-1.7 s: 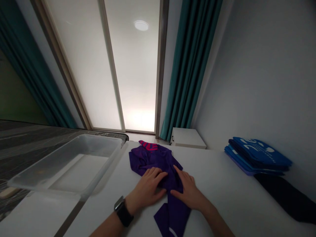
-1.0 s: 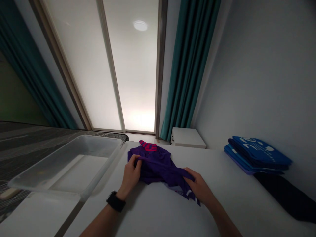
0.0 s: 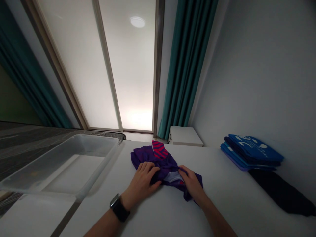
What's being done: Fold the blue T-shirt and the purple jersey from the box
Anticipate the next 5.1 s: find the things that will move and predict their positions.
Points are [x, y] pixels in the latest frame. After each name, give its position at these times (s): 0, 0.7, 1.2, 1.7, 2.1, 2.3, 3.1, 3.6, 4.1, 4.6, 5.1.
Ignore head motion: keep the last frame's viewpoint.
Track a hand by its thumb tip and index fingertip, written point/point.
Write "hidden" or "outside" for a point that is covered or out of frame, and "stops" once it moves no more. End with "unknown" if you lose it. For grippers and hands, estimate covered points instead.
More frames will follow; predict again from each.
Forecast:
purple jersey with red-striped sleeve: [163, 169] [169, 176] [167, 170] [166, 166] [167, 171] [168, 176] [168, 176] [174, 156] [172, 152] [168, 152] [167, 173]
left hand: [158, 181]/[161, 170] [149, 169]/[150, 171] [145, 173]/[149, 157] [142, 161]/[146, 159] [136, 149]/[138, 154] [137, 147]/[139, 155] [131, 183]/[134, 188] [159, 156]/[164, 154] [141, 143]/[145, 144] [138, 153]/[142, 150] [129, 196]/[134, 197]
right hand: [178, 168]/[175, 168] [193, 166]/[190, 160] [174, 180]/[175, 175] [192, 176]/[187, 174] [200, 167]/[197, 168] [203, 165]/[200, 166] [199, 216]/[183, 200] [182, 177]/[173, 165] [184, 162]/[179, 156] [193, 168]/[185, 159] [206, 207]/[190, 191]

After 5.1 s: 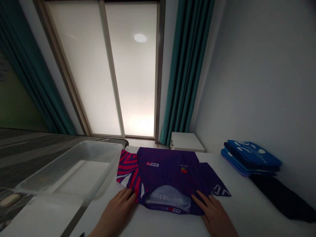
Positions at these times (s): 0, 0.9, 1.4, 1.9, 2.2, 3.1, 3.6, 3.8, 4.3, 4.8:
purple jersey with red-striped sleeve: [169, 178] [169, 180] [169, 182] [168, 186] [169, 187] [169, 182] stops
left hand: [133, 200]/[137, 200] [155, 197]/[157, 179] [165, 204]/[167, 183] [162, 203]/[165, 184] [155, 169]/[155, 159] [148, 155]/[146, 149] [151, 154]/[149, 149] [150, 154]/[149, 148] [148, 153]/[145, 147] [146, 152]/[142, 147]
right hand: [207, 212]/[191, 196] [179, 202]/[180, 186] [171, 198]/[172, 182] [172, 203]/[171, 188] [181, 175]/[180, 165] [186, 163]/[188, 156] [186, 158]/[186, 154] [185, 157]/[187, 152] [190, 158]/[195, 153] unknown

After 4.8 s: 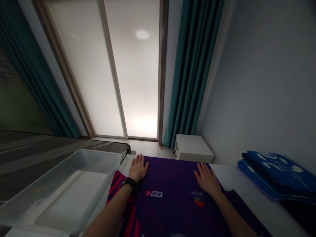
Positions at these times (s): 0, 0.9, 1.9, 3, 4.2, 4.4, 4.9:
purple jersey with red-striped sleeve: [175, 199] [175, 199] [175, 199] [175, 199] [197, 205] [199, 204] [199, 204]
left hand: [148, 163]/[144, 156] [161, 178]/[158, 167] [172, 202]/[171, 184] outside/[193, 212] [136, 189]/[138, 178] [134, 187]/[136, 177] [133, 175]/[133, 174]

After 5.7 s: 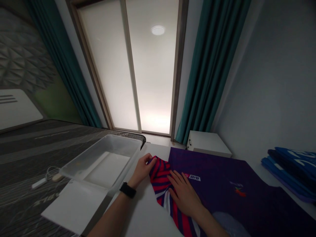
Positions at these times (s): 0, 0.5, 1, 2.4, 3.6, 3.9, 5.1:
left hand: [156, 158]/[151, 164] [157, 158]/[156, 159] [149, 155]/[148, 149] [153, 169]/[154, 160] [160, 185]/[162, 169] [159, 185]/[162, 168] [151, 181]/[154, 183]
right hand: [169, 188]/[166, 177] [171, 180]/[167, 175] [164, 166]/[162, 159] [160, 182]/[162, 168] [176, 204]/[174, 183] [183, 196]/[180, 181] [185, 196]/[179, 183]

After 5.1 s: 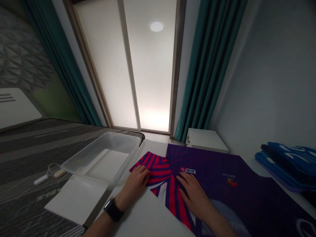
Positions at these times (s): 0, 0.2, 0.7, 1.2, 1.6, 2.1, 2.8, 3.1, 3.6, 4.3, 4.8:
left hand: [149, 176]/[152, 177] [146, 176]/[149, 173] [143, 171]/[146, 171] [166, 158]/[167, 155] [172, 156]/[175, 154] [170, 159]/[171, 154] [171, 156]/[170, 149] [167, 150]/[165, 143] [162, 148]/[163, 142] [159, 148]/[159, 143] [193, 198]/[199, 182]
right hand: [181, 188]/[176, 177] [181, 188]/[174, 179] [181, 188]/[175, 180] [172, 179]/[168, 166] [174, 162]/[174, 163] [180, 153]/[177, 153] [193, 163]/[193, 155] [204, 184]/[199, 173] [201, 215]/[192, 199] [209, 213]/[197, 203] [224, 207]/[226, 188]

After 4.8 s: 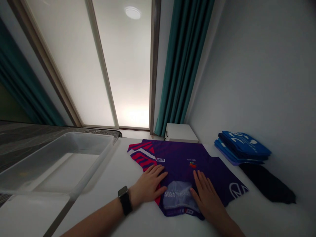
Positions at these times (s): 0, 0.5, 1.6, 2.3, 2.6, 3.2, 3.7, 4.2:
left hand: [165, 188]/[170, 173] [160, 188]/[166, 173] [128, 158]/[131, 156] [127, 157]/[129, 149] [128, 157]/[130, 152] [140, 153]/[143, 147] [141, 154]/[143, 151] [142, 154]/[143, 153]
right hand: [191, 189]/[193, 173] [193, 194]/[192, 179] [152, 145]/[152, 145] [150, 140]/[148, 139] [164, 145]/[163, 140] [171, 143]/[170, 138] [170, 150]/[168, 145] [168, 150]/[169, 149]

